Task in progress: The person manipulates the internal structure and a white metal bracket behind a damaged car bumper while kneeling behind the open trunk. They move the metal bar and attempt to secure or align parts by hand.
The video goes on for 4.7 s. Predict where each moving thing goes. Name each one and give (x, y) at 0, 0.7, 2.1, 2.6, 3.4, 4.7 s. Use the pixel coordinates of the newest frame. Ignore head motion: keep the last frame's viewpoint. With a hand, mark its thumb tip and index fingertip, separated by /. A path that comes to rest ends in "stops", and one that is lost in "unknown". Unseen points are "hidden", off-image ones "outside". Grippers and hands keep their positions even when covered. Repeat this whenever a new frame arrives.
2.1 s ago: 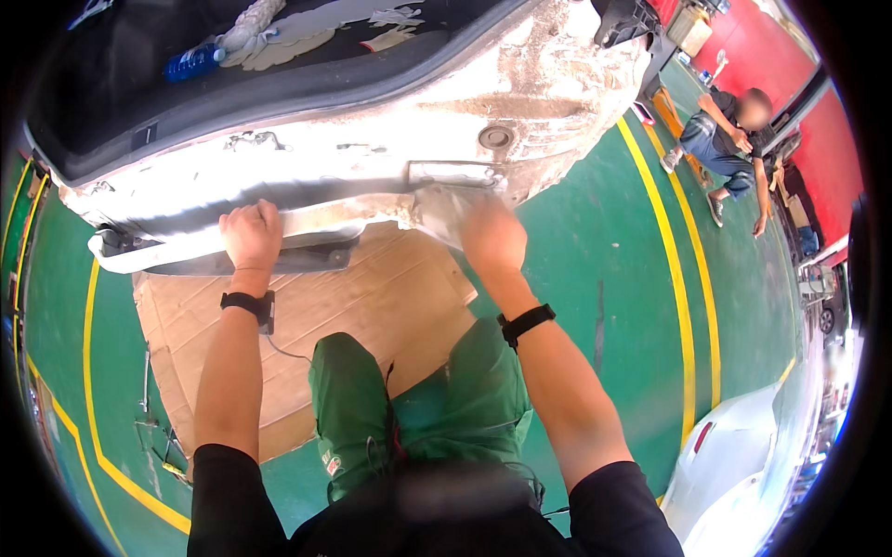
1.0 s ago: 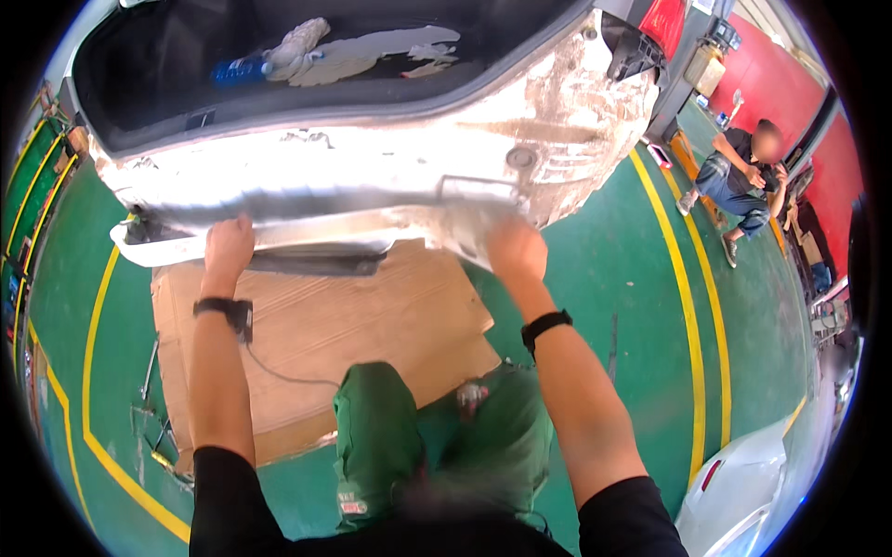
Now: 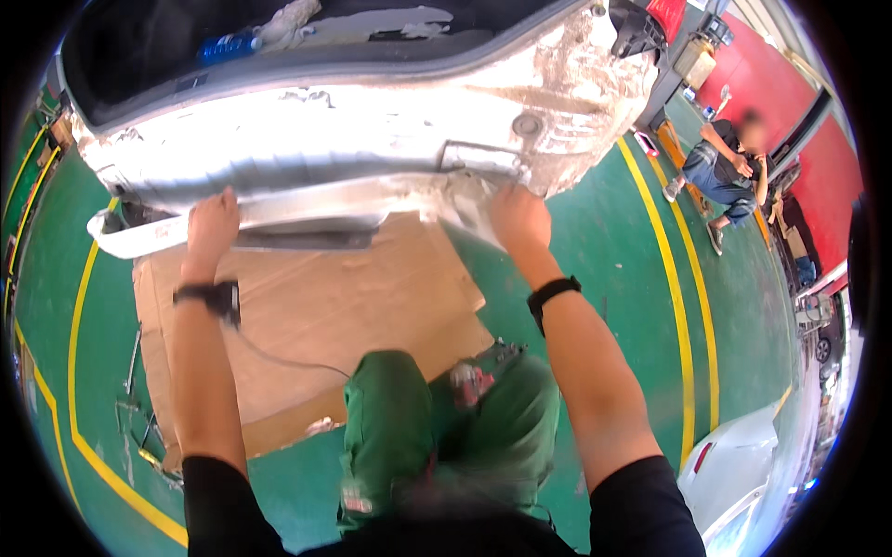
white metal bumper reinforcement bar: (309, 205) (306, 205) (481, 266) (421, 260) (315, 248) (305, 238)
left hand: (229, 190)/(225, 218) (218, 195)/(220, 213) (172, 255)/(177, 247) (175, 267)/(179, 262) (168, 251)/(174, 247) (194, 213)/(198, 232)
right hand: (507, 186)/(511, 204) (509, 197)/(514, 219) (509, 225)/(507, 232) (510, 227)/(503, 232) (506, 224)/(498, 230) (448, 240)/(429, 232)

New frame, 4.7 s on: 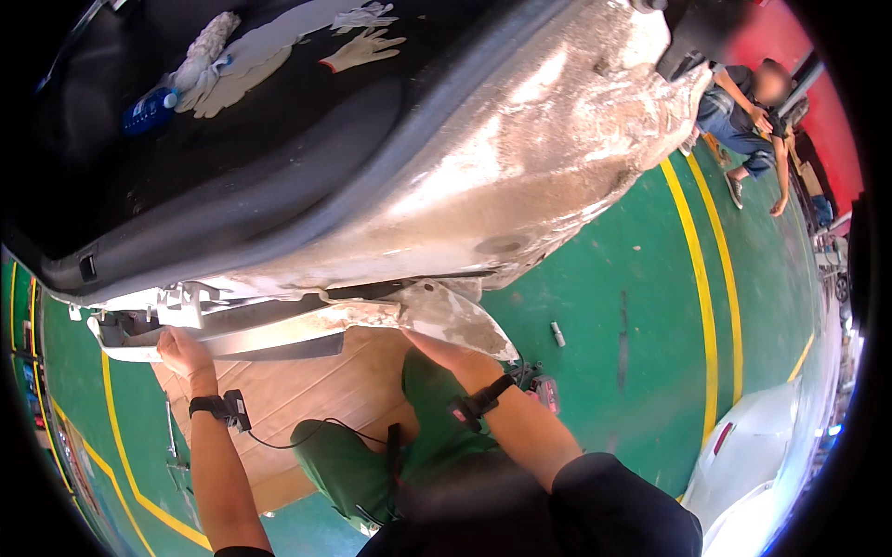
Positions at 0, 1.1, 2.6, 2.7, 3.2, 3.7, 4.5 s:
white metal bumper reinforcement bar: (282, 333) (278, 332) (280, 350) (280, 350) (455, 344) (273, 345) (246, 340)
left hand: (172, 325)/(183, 338) (158, 317)/(173, 334) (189, 351)/(180, 340) (189, 349)/(186, 341) (184, 359)/(193, 355) (182, 333)/(197, 347) (193, 320)/(205, 336)
right hand: (435, 304)/(413, 289) (479, 317)/(451, 303) (487, 320)/(494, 297) (487, 320)/(494, 298) (487, 327)/(499, 309) (485, 321)/(501, 298) (494, 304)/(512, 279)

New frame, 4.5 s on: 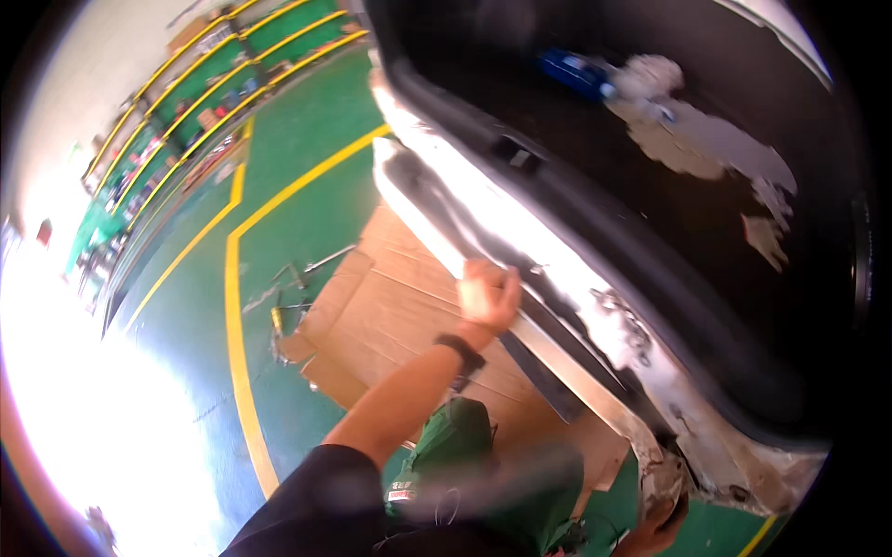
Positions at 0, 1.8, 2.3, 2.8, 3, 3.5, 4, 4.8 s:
white metal bumper reinforcement bar: (537, 338) hidden hidden hidden (486, 290) (479, 274) (488, 276) (511, 311)
left hand: (513, 273)/(507, 293) (384, 380)/(390, 374) (378, 376)/(378, 369) (376, 383)/(382, 374) (340, 397)/(347, 388) (351, 262)/(369, 262) (356, 184)/(365, 186) (401, 191)/(398, 192)

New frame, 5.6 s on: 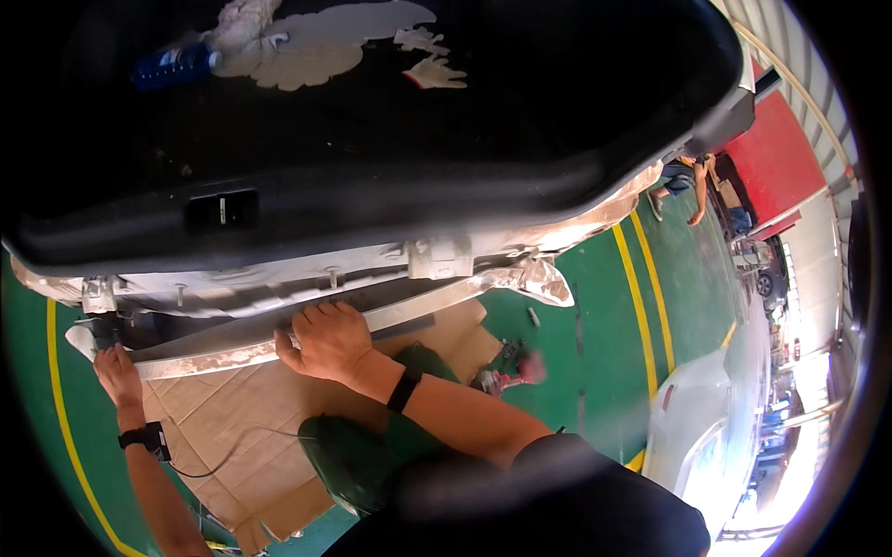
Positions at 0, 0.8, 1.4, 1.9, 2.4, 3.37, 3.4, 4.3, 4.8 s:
white metal bumper reinforcement bar: (307, 340) (295, 371) (222, 402) (280, 336) (311, 356) (318, 355) (319, 351) (310, 348) (334, 394)
left hand: (116, 344)/(116, 350) (121, 388)/(121, 397) (127, 392)/(128, 401) (121, 366)/(124, 379) (131, 388)/(133, 401) (119, 409)/(124, 420) (118, 408)/(123, 420) (120, 407)/(125, 418) (139, 455)/(145, 462)
right hand: (286, 330)/(310, 335) (275, 366)/(297, 367) (248, 368)/(265, 367) (237, 351)/(261, 356) (247, 377)/(274, 381) (252, 395)/(275, 395) (249, 393)/(272, 393) (248, 392)/(274, 393) (269, 425)/(292, 423)

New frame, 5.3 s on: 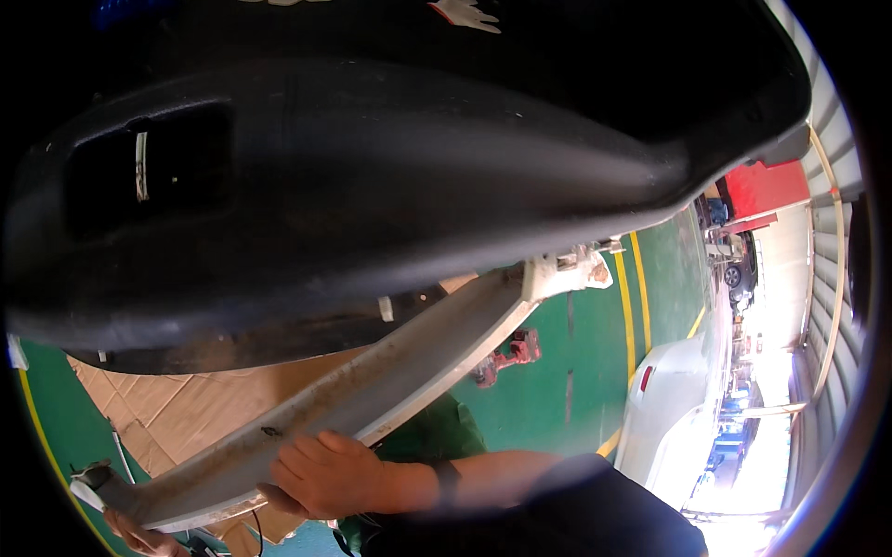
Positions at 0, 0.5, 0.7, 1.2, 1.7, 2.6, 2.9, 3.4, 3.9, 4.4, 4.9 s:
white metal bumper reinforcement bar: (334, 415) (282, 457) (260, 474) (206, 513) (344, 390) (289, 307) (287, 331) (339, 359) (476, 376) (450, 374) (419, 366)
thin dark screwdriver: hidden hidden hidden hidden hidden hidden hidden (506, 327) (555, 340) (515, 277) (517, 262)
left hand: (129, 516)/(111, 507) (133, 517)/(114, 507) (132, 514)/(113, 504) (129, 516)/(110, 505) (116, 506)/(98, 493) (154, 392)/(156, 398) (160, 417)/(176, 441) (189, 428)/(203, 446) (526, 403)/(526, 359) (499, 304)/(502, 291) (502, 290)/(509, 272)
right hand: (269, 480)/(298, 476) (274, 480)/(302, 481) (273, 483)/(301, 483) (269, 487)/(294, 479) (281, 496)/(289, 478) (499, 347)/(497, 347) (477, 336)/(479, 342) (493, 332)/(492, 340) (540, 354)/(538, 341) (596, 264)/(589, 265) (596, 248)/(595, 251)

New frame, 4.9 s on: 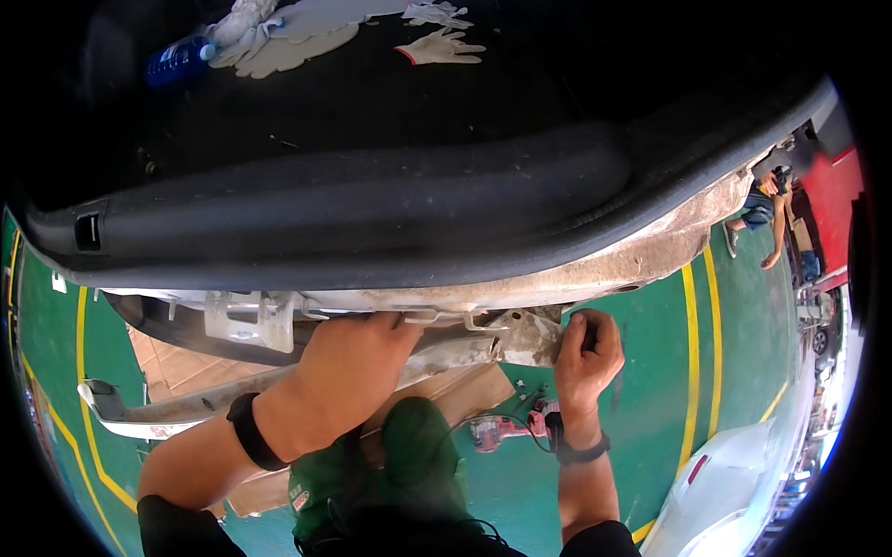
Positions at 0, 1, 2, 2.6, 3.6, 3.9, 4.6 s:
white metal bumper reinforcement bar: (286, 387) (317, 387) (284, 387) (280, 372) stops
thin dark screwdriver: (422, 319) hidden (433, 320) (431, 289) (416, 298) (417, 299) (442, 290)
black-handled ratchet wrench: hidden hidden hidden hidden (517, 397) (571, 380) (568, 401)
left hand: (393, 345)/(409, 329) (373, 340)/(401, 319) (411, 337)/(405, 325) (418, 291)/(410, 280) (397, 300)/(380, 288) (416, 302)/(410, 299) (436, 287)/(417, 284)
right hand: (580, 316)/(579, 320) (584, 319)/(581, 322) (576, 316)/(575, 320) (620, 328)/(611, 326) (519, 399)/(525, 404) (557, 390)/(560, 384) (600, 421)/(607, 408)

